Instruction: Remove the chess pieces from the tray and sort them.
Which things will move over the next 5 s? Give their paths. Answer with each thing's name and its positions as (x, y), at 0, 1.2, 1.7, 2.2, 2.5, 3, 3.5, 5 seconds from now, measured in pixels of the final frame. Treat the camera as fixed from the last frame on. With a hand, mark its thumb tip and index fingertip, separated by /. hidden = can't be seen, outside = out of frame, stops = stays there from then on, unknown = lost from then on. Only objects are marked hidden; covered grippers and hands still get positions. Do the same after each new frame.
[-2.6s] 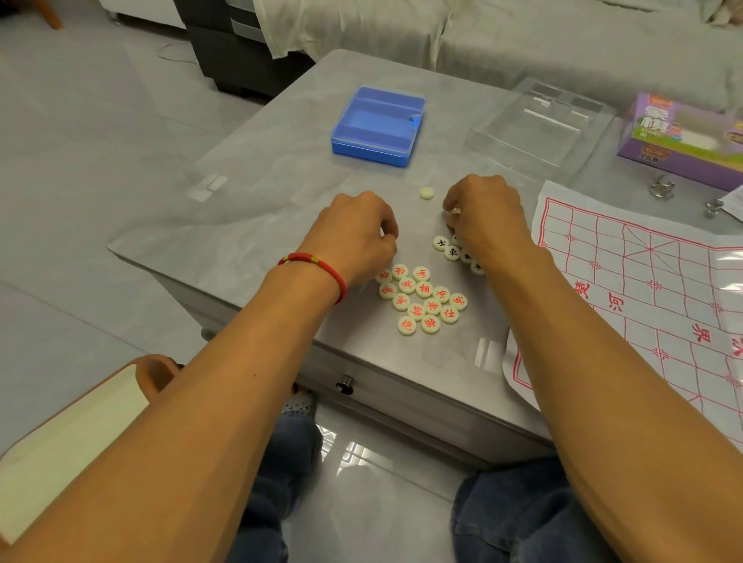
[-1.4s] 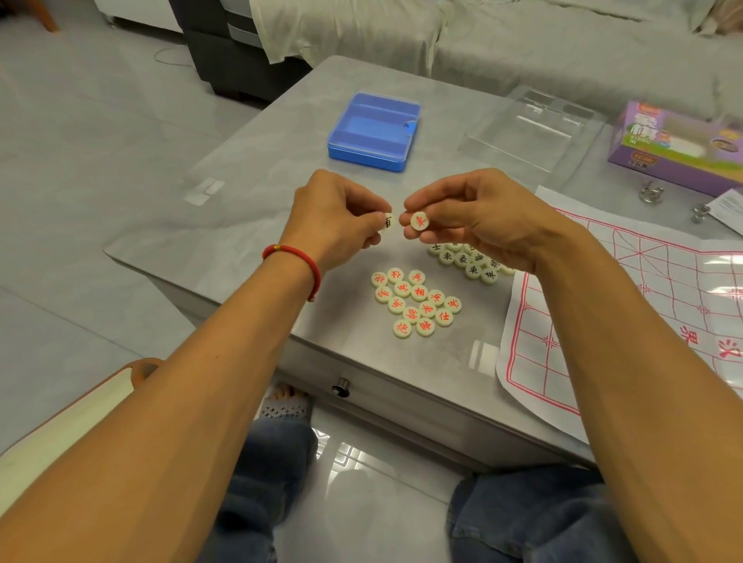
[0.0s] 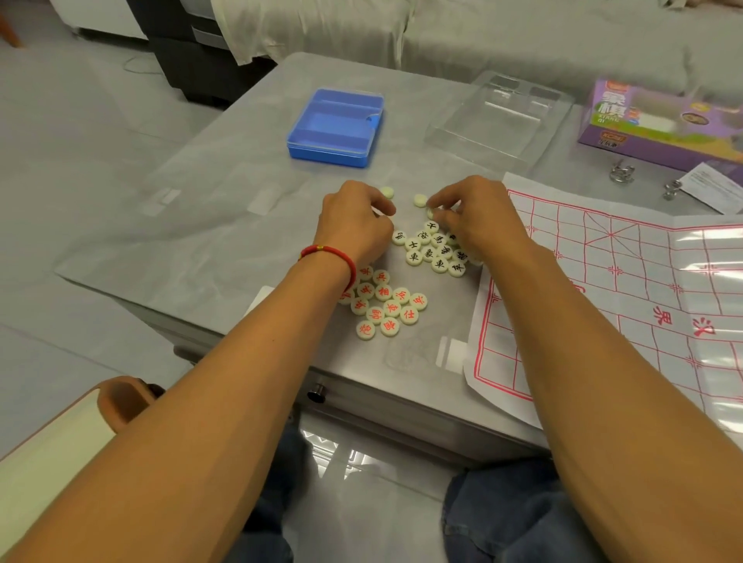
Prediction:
red-character chess piece: (420, 200) hidden (453, 211) (422, 215) (373, 260) stops
black-character chess piece: (387, 192) (387, 192) (387, 192) (387, 192) (387, 192) (383, 187) (374, 213) (399, 234)
left hand: (382, 220)/(392, 206) (387, 240)/(384, 230) (375, 228)/(383, 218) (362, 210)/(374, 194) (356, 217)/(362, 198) (387, 193)/(386, 175) (368, 197)/(364, 203) (372, 325)/(380, 288)
right hand: (434, 208)/(429, 200) (426, 200)/(422, 196) (461, 197)/(454, 198) (427, 204)/(422, 204) (372, 244)/(362, 240) (437, 196)/(430, 193) (443, 187)/(436, 187) (402, 328)/(407, 305)

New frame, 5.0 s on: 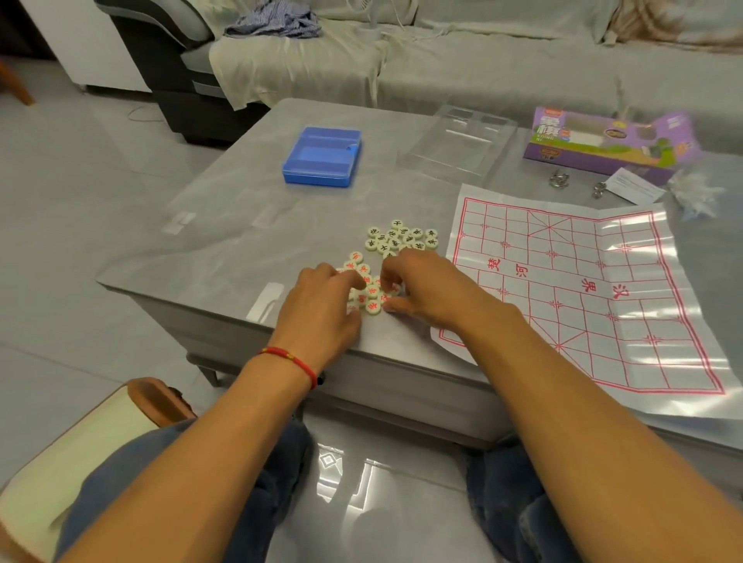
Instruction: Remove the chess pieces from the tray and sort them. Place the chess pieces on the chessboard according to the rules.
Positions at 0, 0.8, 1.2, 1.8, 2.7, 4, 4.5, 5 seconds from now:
red-character chess piece: (384, 298) (480, 276) (497, 294) (526, 323) stops
red-character chess piece: (373, 291) (373, 291) (373, 291) (374, 293) (397, 287) hidden (487, 310) (487, 310)
red-character chess piece: (373, 306) (373, 306) (373, 306) (373, 306) (373, 306) (368, 306) (503, 282) (526, 291)
left hand: (357, 303)/(362, 275) (432, 319)/(448, 308) (439, 401)/(459, 360) (405, 414)/(455, 357) (394, 409)/(451, 351) (383, 402)/(418, 347) (401, 413)/(424, 359) (403, 409)/(428, 359)
right hand: (381, 305)/(384, 287) (467, 279)/(474, 269) (517, 315)/(524, 296) (379, 301)/(373, 286) (399, 288)/(392, 276) (369, 304)/(364, 292) (500, 288)/(496, 274) (538, 300)/(536, 280)

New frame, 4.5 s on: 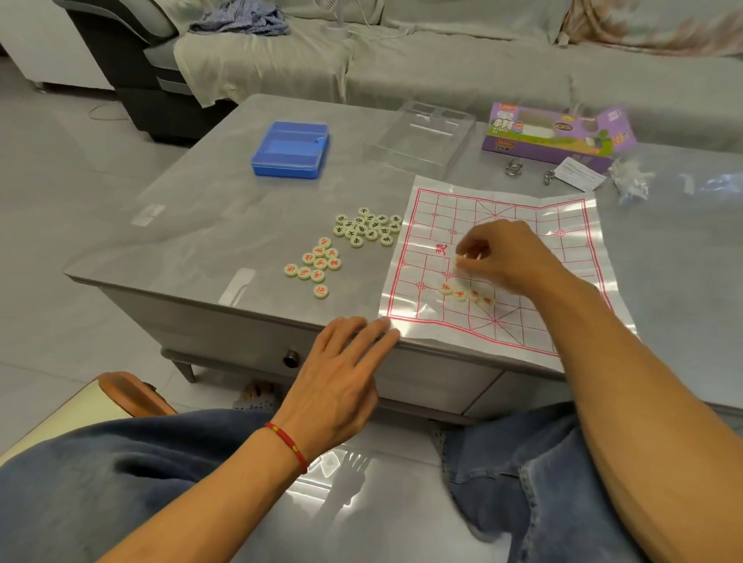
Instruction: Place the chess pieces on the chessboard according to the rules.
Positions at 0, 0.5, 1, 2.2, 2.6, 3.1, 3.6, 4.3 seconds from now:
red-character chess piece: (461, 260) (483, 268) stops
red-character chess piece: (320, 290) (320, 290) (320, 290) (326, 296) (361, 302) (353, 300) (421, 298) (514, 295)
red-character chess piece: (317, 275) (317, 275) (317, 275) hidden (377, 289) hidden hidden hidden
red-character chess piece: (304, 273) (304, 273) (304, 273) hidden (311, 278) (318, 282) (385, 288) (480, 297)
left hand: (370, 383)/(389, 332) (372, 379)/(393, 331) (369, 382)/(395, 330) (307, 282)/(306, 278) (313, 280)/(310, 267) (324, 282)/(318, 272) (486, 301)/(487, 286) (475, 304)/(479, 276)
right hand: (458, 265)/(455, 253) (493, 275)/(491, 258) (501, 256)/(493, 243) (324, 298)/(323, 285) (376, 293)/(371, 280) (356, 298)/(350, 286) (514, 289)/(515, 281) (517, 289)/(515, 270)

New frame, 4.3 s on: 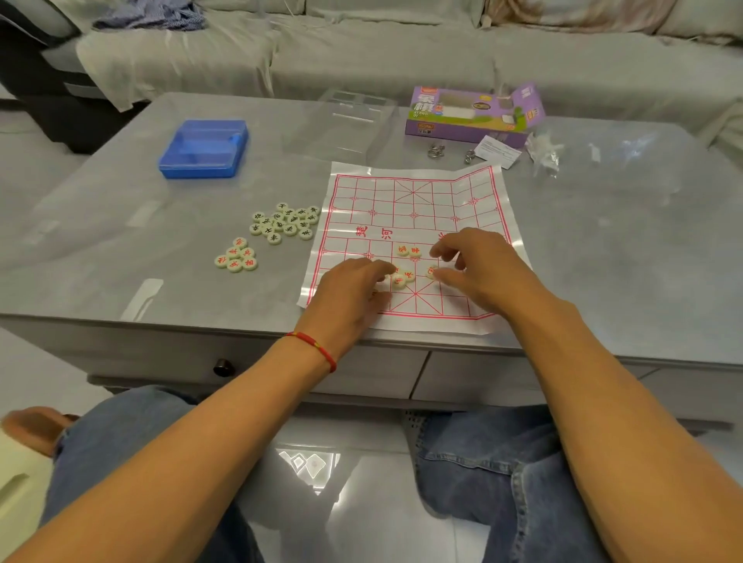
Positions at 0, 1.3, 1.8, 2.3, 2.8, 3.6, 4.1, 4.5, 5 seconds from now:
red-character chess piece: (234, 265) (234, 271) (230, 272) (287, 264) hidden hidden (384, 300) stops
red-character chess piece: (250, 263) hidden (244, 282) (320, 250) (458, 275) (452, 278) hidden hidden hidden
red-character chess piece: (239, 243) (239, 243) (239, 243) (239, 243) (239, 243) (298, 257) (339, 267) (357, 280) (357, 280)
left hand: (392, 288)/(394, 260) (237, 268)/(231, 261) (243, 272)/(244, 260) (289, 263)/(290, 251) (380, 276)/(377, 259) (257, 251)/(243, 247) (350, 263)/(354, 248) (345, 251)/(348, 241) (306, 262)/(297, 246)
right hand: (431, 268)/(430, 250) (245, 279)/(246, 260) (243, 286)/(248, 271) (316, 252)/(322, 243) (455, 273)/(463, 269) (285, 257)/(279, 247) (375, 224)/(372, 220) (362, 227)/(359, 222) (296, 234)/(300, 226)

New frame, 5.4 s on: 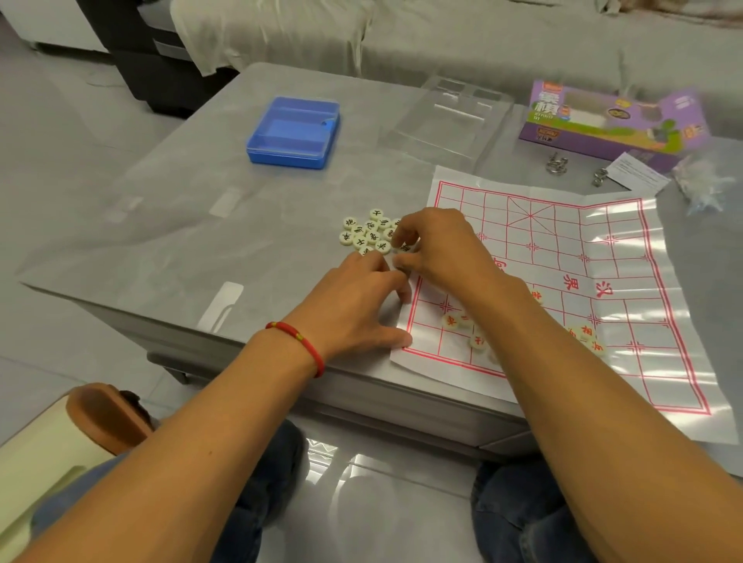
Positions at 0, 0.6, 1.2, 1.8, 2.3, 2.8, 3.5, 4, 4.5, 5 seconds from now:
black-character chess piece: hidden (468, 211) (489, 219) (511, 227) stops
black-character chess piece: hidden hidden hidden hidden (387, 226) (473, 225) stops
black-character chess piece: hidden hidden hidden hidden hidden (375, 215) (388, 220) (420, 212) (484, 223) hidden
left hand: (416, 335)/(410, 294) (416, 341)/(409, 299) (405, 344)/(403, 295) (406, 341)/(404, 291) (404, 342)/(402, 292) stops
right hand: (396, 255)/(393, 240) (459, 215)/(461, 198) (436, 223)/(433, 203) (395, 220)/(394, 209) (388, 231)/(391, 220) (470, 225)/(477, 215) (387, 225)/(381, 216) (421, 215)/(414, 203) (466, 224)/(469, 209) (418, 216)/(412, 206)

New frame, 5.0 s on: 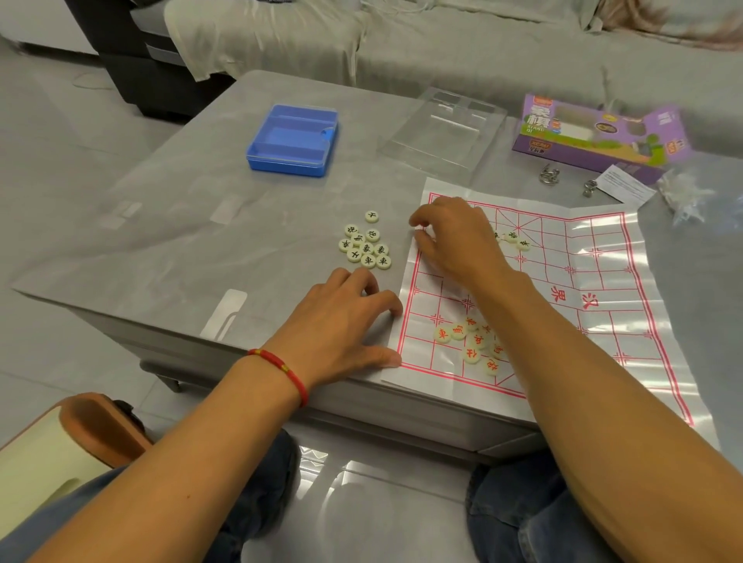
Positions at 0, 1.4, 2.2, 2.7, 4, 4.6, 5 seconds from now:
black-character chess piece: (383, 261) (382, 257) (504, 239) hidden (507, 249) stops
black-character chess piece: (368, 260) (368, 260) (368, 260) (368, 260) (372, 254) (443, 230) (538, 251)
right hand: (418, 224)/(412, 215) (380, 258)/(376, 241) (490, 235)/(492, 220) (430, 242)/(427, 226) (365, 251)/(375, 242) (436, 230)/(442, 221) (536, 243)/(545, 244)

